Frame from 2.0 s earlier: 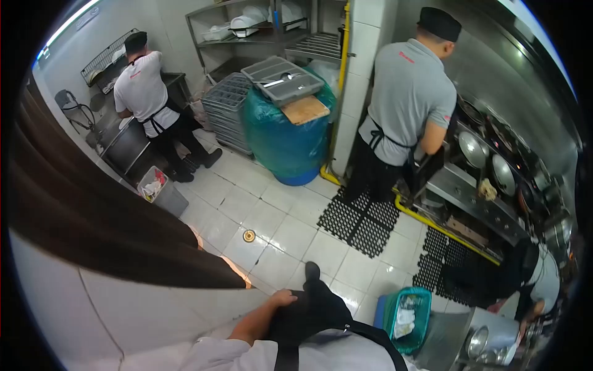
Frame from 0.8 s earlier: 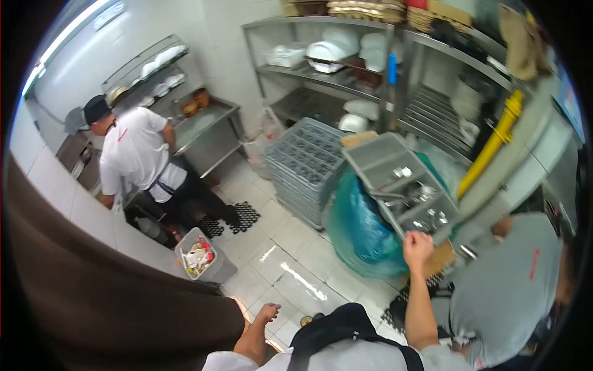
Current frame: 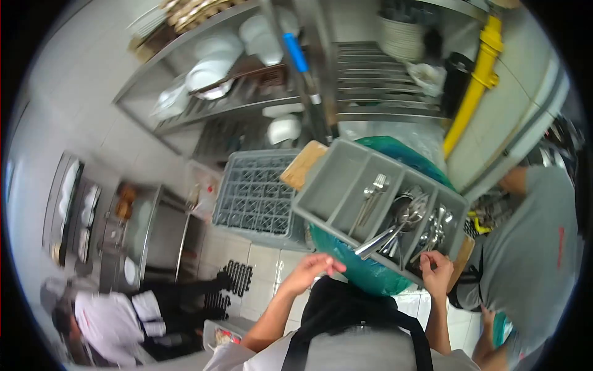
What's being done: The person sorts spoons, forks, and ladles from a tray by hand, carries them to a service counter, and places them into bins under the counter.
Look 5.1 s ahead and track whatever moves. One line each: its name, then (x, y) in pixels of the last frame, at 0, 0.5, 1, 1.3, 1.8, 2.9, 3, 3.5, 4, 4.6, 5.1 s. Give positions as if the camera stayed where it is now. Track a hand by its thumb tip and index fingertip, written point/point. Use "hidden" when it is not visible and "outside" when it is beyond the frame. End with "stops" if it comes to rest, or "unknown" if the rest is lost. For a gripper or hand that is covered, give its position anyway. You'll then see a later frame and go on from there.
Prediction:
large steel serving forks: hidden hidden hidden (408, 188) (393, 187) (391, 177) (391, 171) (378, 148) (374, 143) stops
steel serving spoon and ladle bunch: hidden hidden hidden hidden (407, 220) (418, 218) (423, 213) (398, 208) (410, 206) (401, 217) (401, 217)
bunch of small steel forks: (371, 198) (371, 198) (371, 198) (371, 198) (371, 198) (371, 198) (371, 198) (371, 198) (371, 198) (368, 190) (372, 182)
left hand: (331, 263)/(333, 271) (416, 198)/(422, 187) (417, 182)/(420, 174) (416, 179)/(421, 188) (399, 187)/(408, 187) (398, 175)/(404, 181) (396, 169)/(403, 174) (384, 140)/(391, 147) (381, 137)/(386, 141) stops
right hand: (424, 256)/(425, 256) (422, 237)/(423, 234) (411, 222)/(413, 225) (400, 202)/(403, 204) (385, 230)/(397, 228) (409, 230)/(420, 217) (409, 227)/(422, 214) (384, 222)/(396, 209) (395, 223)/(408, 211) (356, 201)/(365, 196) (366, 183)/(367, 185)

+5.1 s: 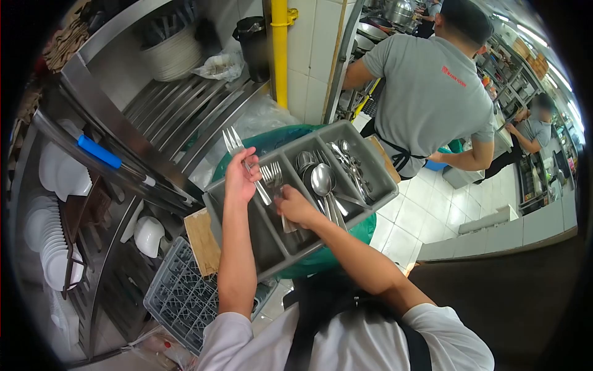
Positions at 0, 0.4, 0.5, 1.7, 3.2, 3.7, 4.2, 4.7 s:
large steel serving forks: (244, 162) (244, 162) (251, 166) (241, 158) (288, 167) (284, 165) (299, 170) (267, 162)
steel serving spoon and ladle bunch: (325, 188) (325, 188) (325, 188) (325, 188) (274, 173) (270, 170) (284, 173) (256, 170)
bunch of small steel forks: (279, 192) (297, 184) (296, 184) (284, 188) (291, 219) stops
left hand: (244, 151)/(253, 150) (245, 150)/(254, 151) (252, 150)/(261, 152) (251, 148)/(250, 145) (282, 156)/(288, 175) (279, 156)/(299, 159) (288, 156)/(312, 159) (260, 154)/(270, 156)
right hand: (276, 198)/(277, 198) (288, 184)/(288, 192) (288, 184)/(289, 194) (289, 206)/(287, 193) (325, 191)/(325, 182) (330, 183)/(334, 180) (324, 161)/(324, 165) (337, 206)/(339, 203)

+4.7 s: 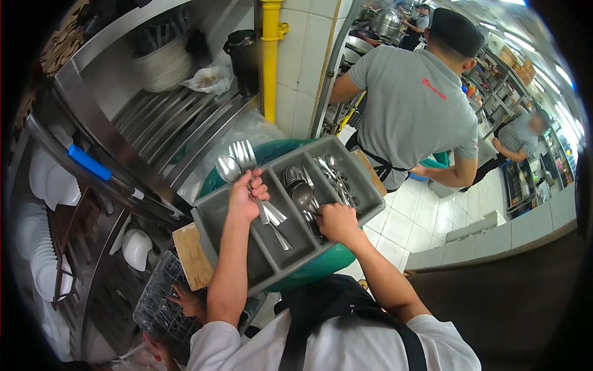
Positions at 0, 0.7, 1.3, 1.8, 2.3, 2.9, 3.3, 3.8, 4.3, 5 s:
large steel serving forks: (255, 178) (230, 177) (211, 178) (221, 176) (260, 170) (239, 170) (225, 170) hidden hidden hidden
steel serving spoon and ladle bunch: (244, 185) (224, 186) (203, 188) (212, 183) (248, 178) (268, 181) (224, 175) (220, 176) (218, 178) (240, 175)
small steel ladle: (305, 202) (343, 179) (248, 229) (265, 206) (265, 206) (265, 206) (265, 206) hidden hidden (310, 174)
left hand: (248, 170)/(258, 172) (225, 171)/(233, 171) (204, 170)/(211, 169) (217, 169)/(225, 170) (255, 167)/(266, 176) (278, 173)/(289, 180) (228, 165)/(236, 170) (225, 165)/(231, 172) (219, 167)/(227, 173) (248, 166)/(256, 174)
right hand: (325, 221)/(327, 217) (359, 189)/(359, 185) (275, 245)/(263, 235) (295, 211)/(288, 197) (308, 171)/(298, 165) (300, 158)/(299, 145) (315, 196)/(317, 185) (295, 198)/(292, 182) (267, 203)/(266, 191) (319, 157)/(314, 153)

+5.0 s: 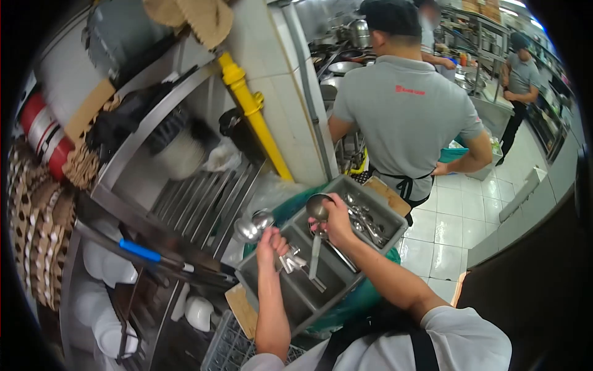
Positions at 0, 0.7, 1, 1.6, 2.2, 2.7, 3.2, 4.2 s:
steel serving spoon and ladle bunch: (264, 237) (307, 240) (303, 238) (294, 240) (298, 239) (304, 238) (275, 233) (253, 232)
small steel ladle: (318, 221) (329, 236) (328, 231) (319, 229) (314, 231) (306, 226) (282, 220) (245, 222)
left hand: (267, 228)/(276, 233) (321, 236)/(321, 236) (318, 235)/(317, 229) (311, 231)/(309, 233) (307, 228)/(313, 227) (307, 231)/(315, 228) (278, 223)/(281, 235) (248, 222)/(257, 228)
right hand: (323, 203)/(318, 201) (325, 224)/(325, 223) (329, 218)/(328, 215) (321, 220)/(319, 214) (314, 213)/(315, 208) (308, 217)/(298, 206) (336, 260)/(334, 240) (330, 239)/(331, 231)

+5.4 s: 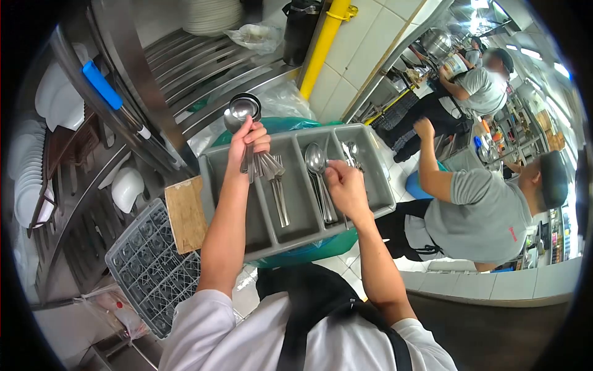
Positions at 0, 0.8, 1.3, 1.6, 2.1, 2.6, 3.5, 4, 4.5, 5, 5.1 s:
large steel serving forks: hidden (279, 121) hidden hidden hidden (294, 109) (307, 101) (384, 85) (397, 237) (401, 265) (412, 268)
steel serving spoon and ladle bunch: (248, 132) (272, 135) (269, 136) (268, 134) (266, 134) (276, 140) (281, 141) (268, 142) (273, 139) (283, 146) (285, 147)
small steel ladle: (246, 116) (289, 122) (281, 123) (275, 120) (276, 120) (288, 133) (290, 138) hidden hidden hidden hidden
large steel serving fork: (339, 181) (342, 173) (339, 165) (322, 181) (322, 179) (333, 152) hidden hidden hidden hidden hidden
left hand: (250, 116)/(252, 128) (288, 129)/(284, 141) (279, 125)/(279, 139) (273, 122)/(275, 135) (275, 121)/(275, 136) (287, 134)/(281, 152) (294, 145)/(289, 156) (278, 128)/(280, 141) (281, 122)/(279, 140) (291, 130)/(289, 148) (294, 134)/(290, 152)
right hand: (330, 169)/(330, 166) (341, 183)/(347, 166) (344, 178)/(346, 160) (321, 187)/(330, 180) (325, 181)/(328, 183) (335, 132)/(320, 145) (298, 99)/(295, 99) (413, 67)/(407, 67) (395, 218)/(390, 212) (398, 251)/(386, 250) (417, 251)/(404, 249)

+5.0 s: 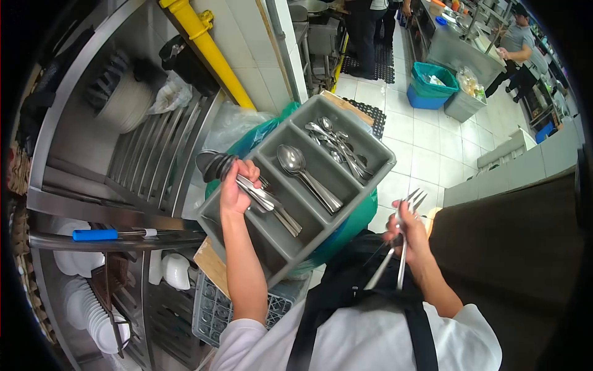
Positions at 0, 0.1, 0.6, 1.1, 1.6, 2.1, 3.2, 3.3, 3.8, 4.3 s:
large steel serving forks: (400, 232) (416, 225) (417, 226) (413, 232) (272, 208) (261, 211) stops
steel serving spoon and ladle bunch: (236, 178) (239, 177) (272, 165) (283, 236) (239, 259) (243, 257) (269, 259) (273, 261) (302, 285) (347, 301)
bunch of steel serving spoons: (304, 173) (304, 173) (304, 173) (304, 173) (304, 173) (303, 172) (264, 243) (272, 245) (297, 278) hidden
left hand: (233, 161)/(243, 175) (238, 162)/(247, 177) (267, 147)/(272, 163) (272, 214)/(290, 229) (227, 243)/(239, 254) (235, 237)/(245, 252) (276, 248)/(295, 229) (280, 248)/(299, 223) (308, 266)/(334, 259) (350, 307)/(364, 306)
right hand: (411, 199)/(399, 203) (432, 187)/(418, 191) (408, 203)/(405, 204) (400, 234)/(394, 248) (257, 204)/(264, 200) (308, 180)/(312, 175) (298, 254)/(284, 236) (304, 259)/(287, 242) (322, 302)/(316, 280) (337, 318)/(306, 255)

